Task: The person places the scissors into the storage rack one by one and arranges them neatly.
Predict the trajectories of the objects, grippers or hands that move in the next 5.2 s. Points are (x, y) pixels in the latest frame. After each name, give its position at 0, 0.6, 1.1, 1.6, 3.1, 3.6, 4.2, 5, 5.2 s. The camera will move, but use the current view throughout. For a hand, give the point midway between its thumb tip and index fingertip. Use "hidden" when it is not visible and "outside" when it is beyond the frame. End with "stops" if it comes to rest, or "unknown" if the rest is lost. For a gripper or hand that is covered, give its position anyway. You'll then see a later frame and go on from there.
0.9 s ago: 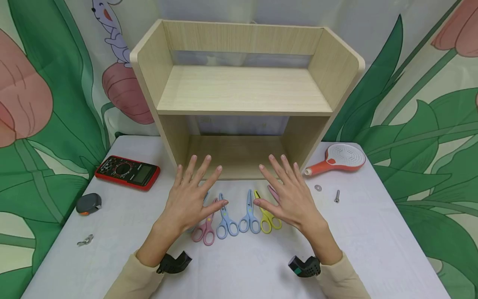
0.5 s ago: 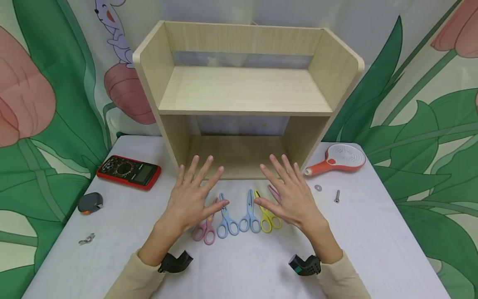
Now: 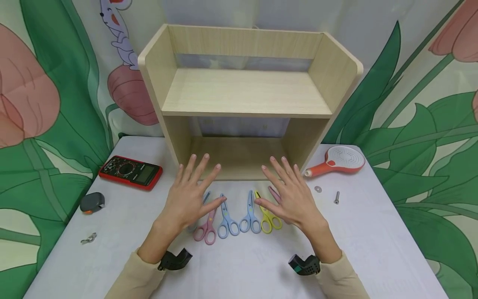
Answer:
pink scissors: (276, 197) (276, 197) (284, 207) (284, 207) (204, 98) (185, 94) (180, 94) stops
left hand: (222, 184) (186, 157) (169, 146) (173, 144) stops
right hand: (263, 185) (281, 189) (288, 209) (289, 218) (206, 111) (182, 100) (187, 105) (246, 191) (257, 206)

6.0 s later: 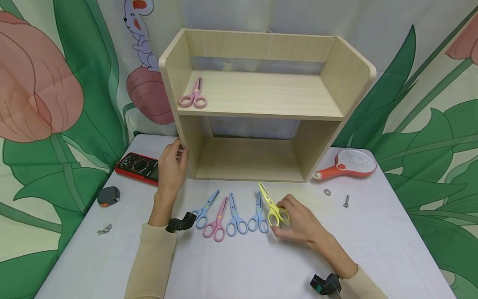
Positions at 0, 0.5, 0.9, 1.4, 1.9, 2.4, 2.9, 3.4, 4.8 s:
yellow scissors: (273, 207) (255, 144) (233, 101) (220, 96) stops
blue scissors: (258, 215) (258, 215) (258, 215) (258, 215) (258, 215) (258, 215) (259, 214) (261, 208) (248, 99)
right hand: (277, 219) (260, 158) (236, 112) (221, 103) (225, 111) (251, 183) (261, 223) (263, 218) (250, 106)

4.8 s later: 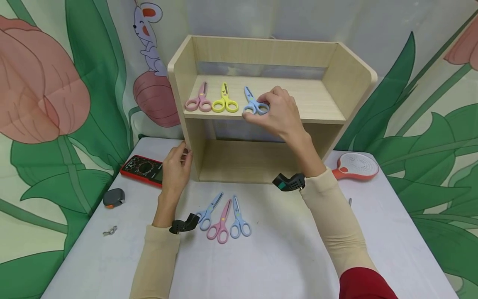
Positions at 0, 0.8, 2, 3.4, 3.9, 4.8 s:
blue scissors: (238, 219) (238, 219) (238, 218) (275, 123) (278, 103) (276, 101)
right hand: (255, 109) (255, 107) (240, 229) (276, 135) (279, 111) (264, 128)

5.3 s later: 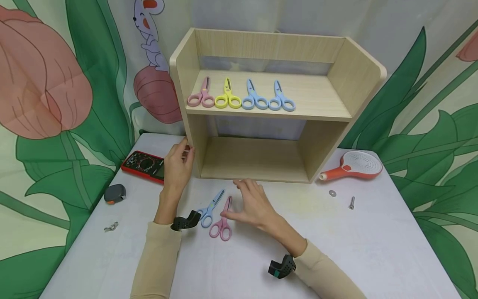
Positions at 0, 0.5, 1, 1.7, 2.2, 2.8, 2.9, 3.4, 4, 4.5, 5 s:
pink scissors: (223, 221) (223, 218) (225, 216) (248, 165) (301, 111) (306, 100) stops
right hand: (230, 198) (230, 218) (228, 228) (250, 181) (299, 123) (305, 106) (306, 106) (299, 108) (224, 189) (212, 219) (221, 212)

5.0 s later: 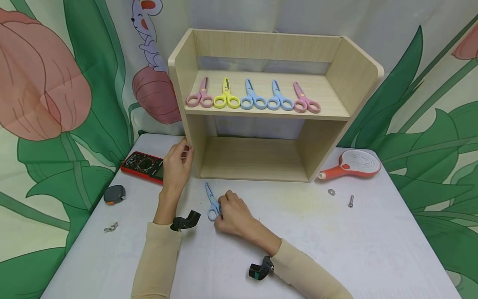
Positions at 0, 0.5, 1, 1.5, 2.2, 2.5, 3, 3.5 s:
blue scissors: (214, 204) (211, 199) (213, 199) (219, 201) (225, 202) (245, 181) (333, 121) (330, 105)
right hand: (221, 211) (221, 207) (214, 201) (221, 206) (229, 209) (248, 191) (330, 129) (334, 111)

